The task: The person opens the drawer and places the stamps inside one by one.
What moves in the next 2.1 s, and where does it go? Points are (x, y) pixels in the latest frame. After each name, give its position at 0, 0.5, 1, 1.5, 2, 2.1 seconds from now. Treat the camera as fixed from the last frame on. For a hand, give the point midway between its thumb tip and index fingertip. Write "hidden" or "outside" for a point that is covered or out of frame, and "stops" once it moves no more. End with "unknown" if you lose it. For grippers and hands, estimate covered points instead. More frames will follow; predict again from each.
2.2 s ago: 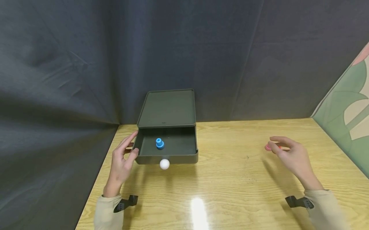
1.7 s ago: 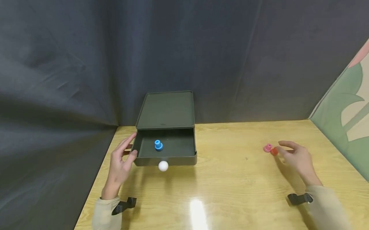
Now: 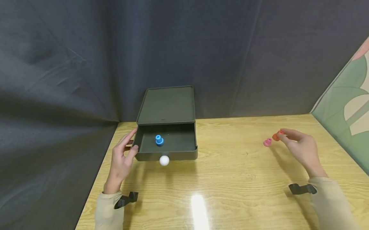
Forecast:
red stamp: (277, 136) (267, 133) (255, 131) (246, 129) (231, 126) (226, 127)
right hand: (283, 132) (274, 129) (261, 128) (252, 125) (237, 124) (233, 124)

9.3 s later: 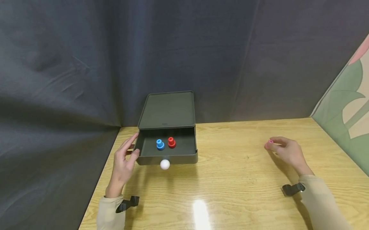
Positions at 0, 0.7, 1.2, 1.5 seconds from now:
pink stamp: (269, 144) (254, 129) (239, 128) (231, 129)
right hand: (272, 142) (260, 126) (244, 125) (236, 127)

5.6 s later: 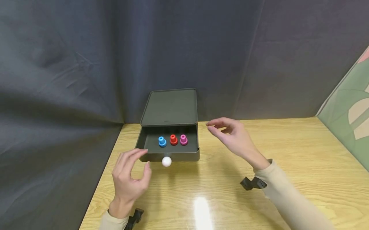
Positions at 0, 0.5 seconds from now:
left hand: (152, 156) (171, 164)
right hand: (212, 128) (243, 147)

